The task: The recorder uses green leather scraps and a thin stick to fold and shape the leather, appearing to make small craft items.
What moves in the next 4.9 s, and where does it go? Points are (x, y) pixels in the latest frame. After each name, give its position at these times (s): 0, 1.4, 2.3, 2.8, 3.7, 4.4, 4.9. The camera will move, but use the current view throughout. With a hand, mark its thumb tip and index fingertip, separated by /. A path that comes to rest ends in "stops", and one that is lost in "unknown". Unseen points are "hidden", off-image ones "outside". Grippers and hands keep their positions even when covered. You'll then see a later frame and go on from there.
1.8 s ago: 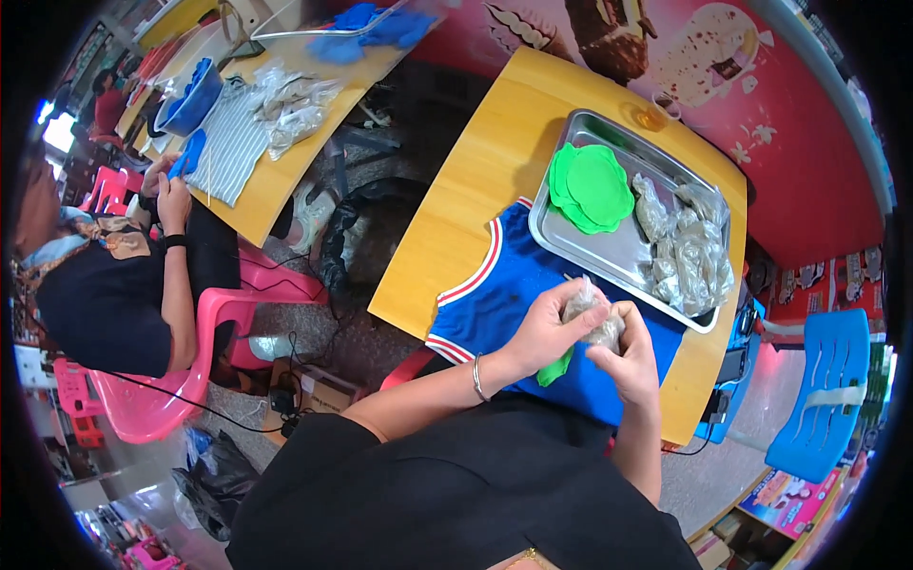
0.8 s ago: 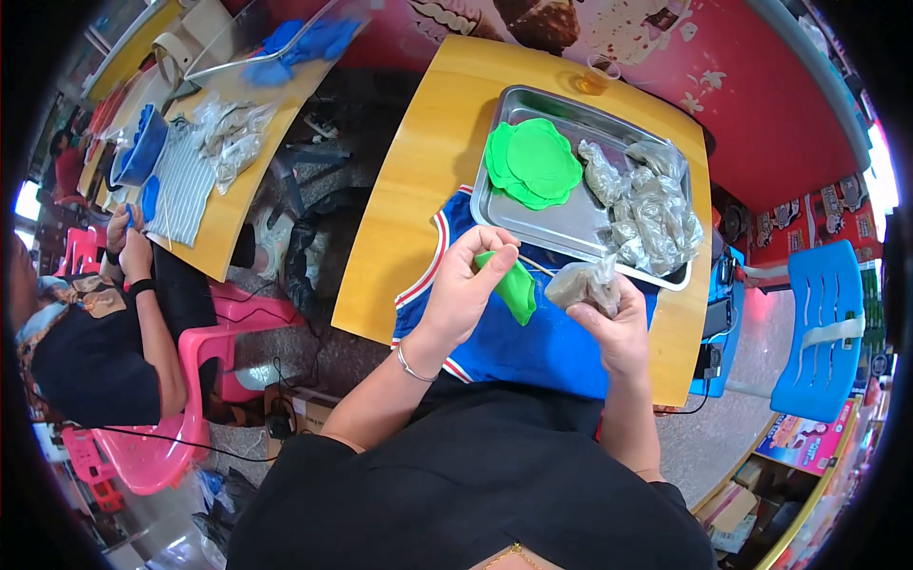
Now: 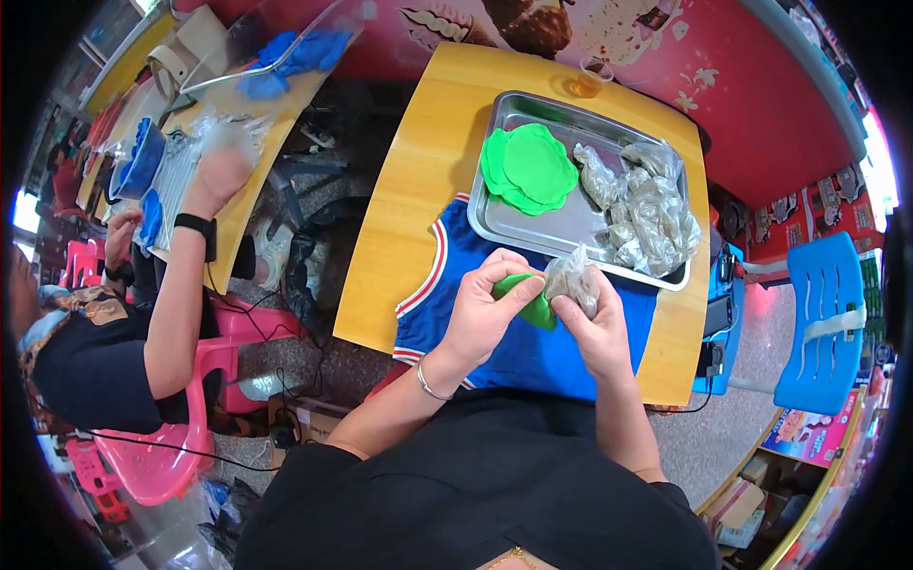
small clear plastic bag of filling: (572, 282) (574, 308) (564, 315) (567, 311) (568, 313) (585, 299) (575, 301)
green scalloped leather pouch: (525, 299) (530, 304) (525, 306) (530, 304) (538, 292) (551, 296) (537, 306)
left hand: (543, 281)/(546, 282) (550, 284)/(543, 294) (555, 297)/(545, 301) (557, 298)/(553, 301) (551, 288)/(547, 275) (574, 327)/(561, 276) (547, 288)/(548, 287)
right hand: (557, 295)/(565, 282) (563, 309)/(564, 297) (553, 317)/(557, 303) (550, 309)/(565, 299) (555, 313)/(556, 288) (568, 296)/(580, 288) (570, 311)/(577, 274)

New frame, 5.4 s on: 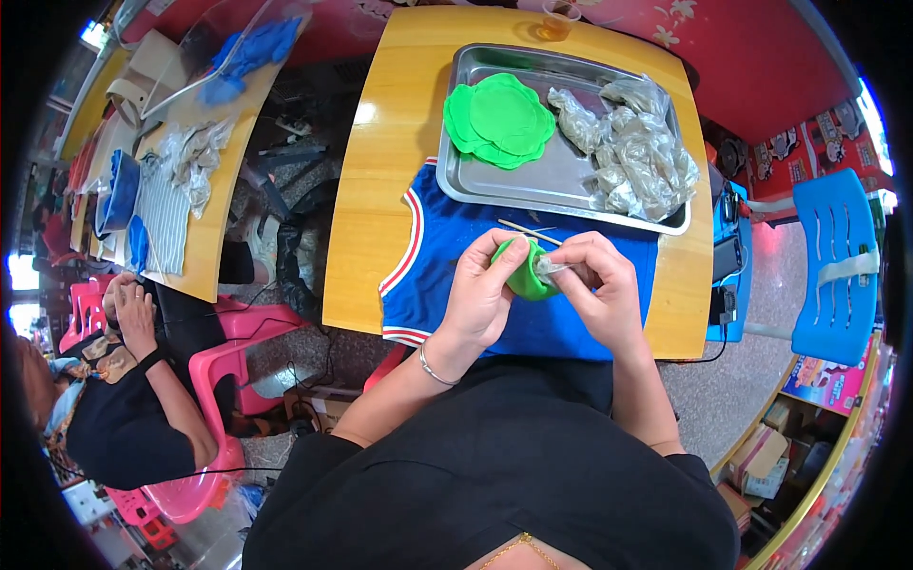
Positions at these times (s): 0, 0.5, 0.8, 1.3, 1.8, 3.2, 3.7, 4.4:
small clear plastic bag of filling: (551, 266) (564, 279) (566, 264) (557, 257) (561, 261) (513, 292) (507, 300) (496, 294)
green scalloped leather pouch: (525, 269) (519, 274) (526, 269) (521, 251) (524, 257) (489, 307) stops
left hand: (523, 238)/(527, 242) (537, 251)/(539, 256) (552, 260)/(551, 250) (532, 244)/(533, 237) (543, 250)/(547, 243) (486, 312)/(491, 303) (486, 316)/(485, 308) (480, 298)/(479, 293)
right hand: (561, 267)/(558, 257) (553, 269)/(562, 262) (550, 256)/(565, 251) (554, 259)/(551, 244) (545, 259)/(556, 249) (506, 294)/(522, 285) (519, 310)/(519, 294) (510, 299)/(505, 289)

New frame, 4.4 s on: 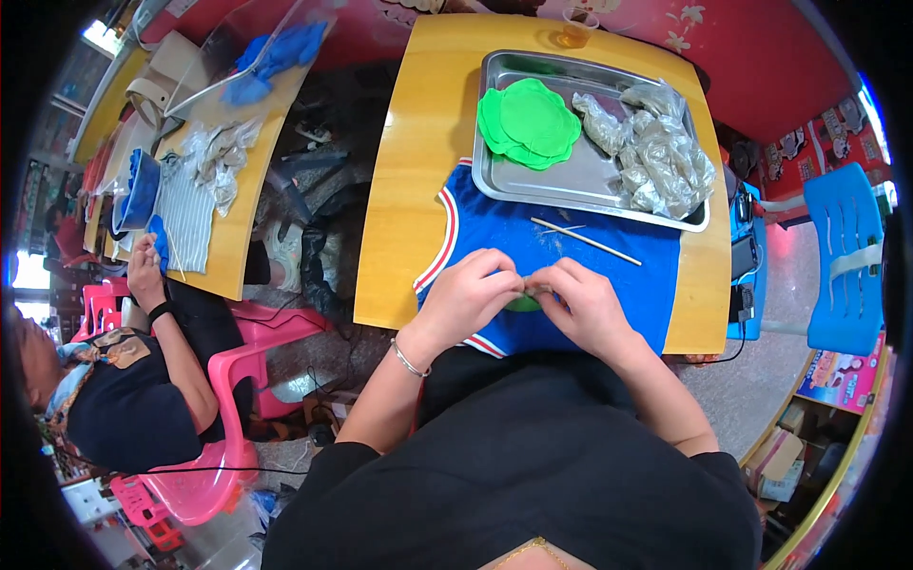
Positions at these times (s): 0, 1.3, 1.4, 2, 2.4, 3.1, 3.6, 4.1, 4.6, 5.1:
small clear plastic bag of filling: (532, 286) hidden hidden (582, 279) hidden hidden hidden hidden hidden hidden
green scalloped leather pouch: (524, 301) (548, 289) (549, 290) (568, 297) (558, 290) (578, 276) (562, 271) (553, 257) (563, 265) (568, 279)
left hand: (516, 291)/(516, 286) (541, 297)/(543, 291) (543, 293)/(545, 288) (550, 275)/(566, 273) (562, 260)/(571, 263) (586, 273)/(568, 250) (567, 261)/(568, 251) (547, 247)/(546, 237) (575, 263)/(568, 250) (588, 287)/(589, 261)
right hand: (546, 292)/(542, 281) (562, 288)/(568, 280) (564, 287)/(571, 279) (594, 276)/(603, 269) (582, 285)/(587, 275) (591, 260)/(595, 251) (588, 266)/(587, 250) (572, 287)/(587, 265) (568, 288)/(569, 270) (584, 294)/(575, 271)

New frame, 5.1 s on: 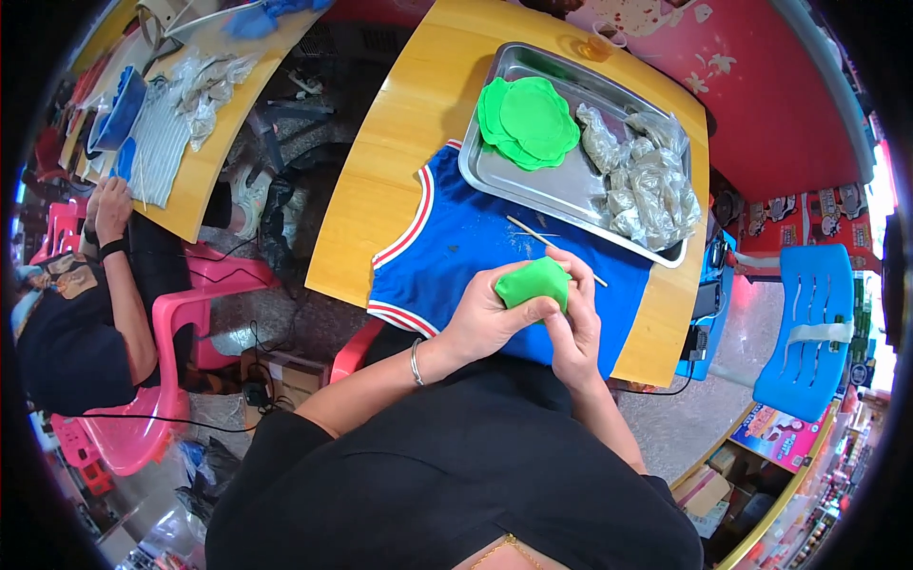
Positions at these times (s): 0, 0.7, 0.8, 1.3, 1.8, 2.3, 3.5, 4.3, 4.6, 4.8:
green scalloped leather pouch: (534, 286) (530, 271) (532, 271) (522, 271) (527, 273) (524, 267) (562, 287) (667, 446) (581, 458) (572, 440)
left hand: (552, 299)/(558, 272) (524, 256)/(536, 250) (521, 253)/(535, 248) (520, 253)/(536, 254) (528, 263)/(533, 251) (519, 249)/(526, 234) (563, 289)/(572, 264) (604, 366)/(602, 363) (602, 347)/(603, 354) (599, 346)/(600, 358)
right hand: (547, 305)/(542, 280) (545, 291)/(550, 274) (545, 292)/(561, 282) (530, 300)/(546, 290) (548, 284)/(547, 269) (594, 271)/(607, 233) (598, 272)/(597, 283) (672, 443)/(664, 450) (593, 456)/(585, 462) (581, 438)/(573, 443)

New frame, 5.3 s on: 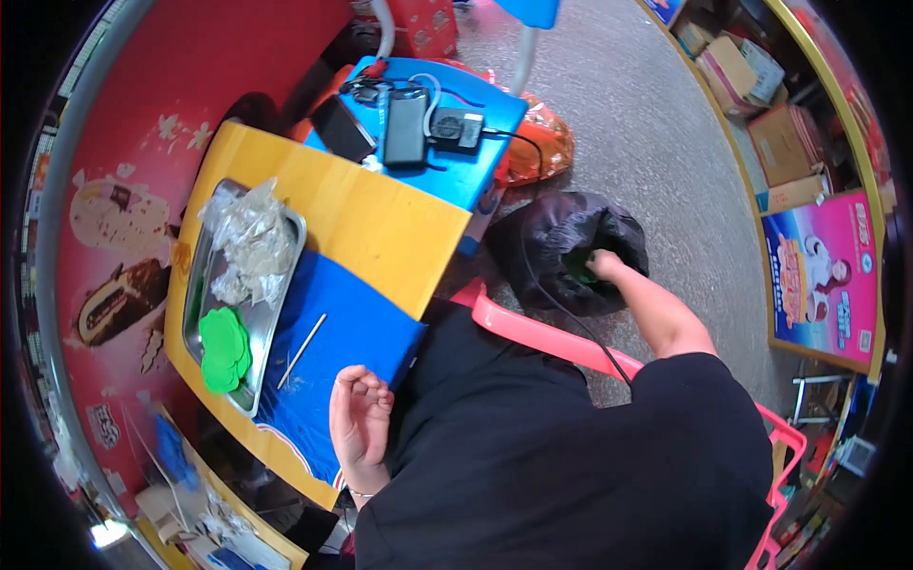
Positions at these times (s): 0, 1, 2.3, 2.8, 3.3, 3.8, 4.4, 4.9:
green scalloped leather pouch: (222, 342) (226, 345) (270, 423) (268, 436) (271, 429) (268, 418) (269, 412) (278, 411)
left hand: (341, 379)/(361, 368) (286, 416)/(296, 414) (292, 417)/(271, 424) (279, 422)/(256, 418) (276, 423)/(260, 427) (280, 414)/(270, 416) (281, 413)/(275, 414) (286, 401)/(284, 409)
right hand: (587, 261)/(596, 259) (243, 339)/(237, 337) (291, 409)/(280, 401) (287, 429)/(284, 413) (285, 407)/(285, 400) (280, 411)/(283, 405) (287, 399)/(287, 391) (287, 394)/(284, 388)

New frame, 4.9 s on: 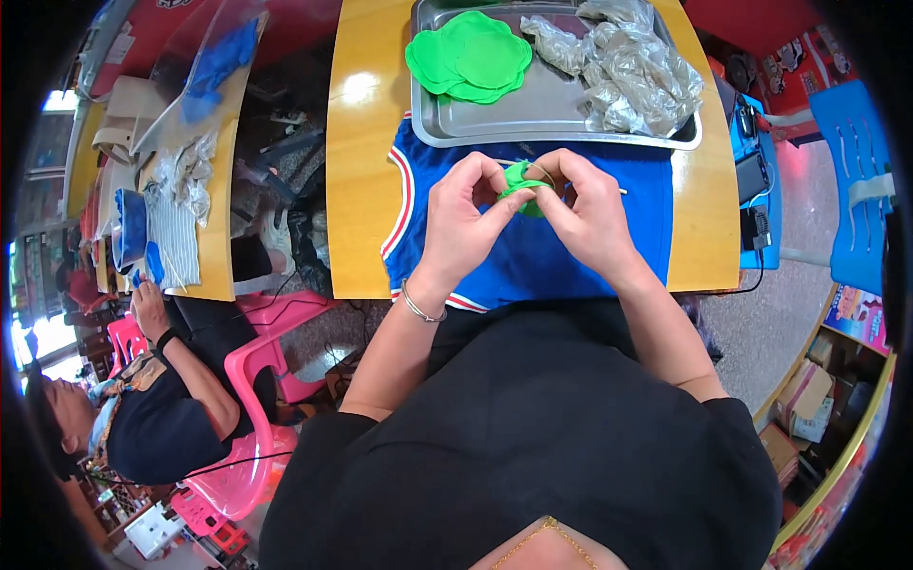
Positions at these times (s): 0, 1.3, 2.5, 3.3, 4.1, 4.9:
green scalloped leather pouch: (522, 187) (485, 149) (499, 166) (514, 188) (505, 222) (528, 231)
left hand: (530, 188)/(505, 186) (491, 161)/(473, 160) (494, 162)/(485, 162) (508, 184)/(513, 196) (504, 198)/(508, 212) (524, 217)/(526, 225)
right hand: (542, 186)/(543, 176) (515, 169)/(517, 149) (524, 172)/(522, 146) (536, 171)/(538, 147) (535, 211)/(528, 183) (543, 191)/(542, 176)

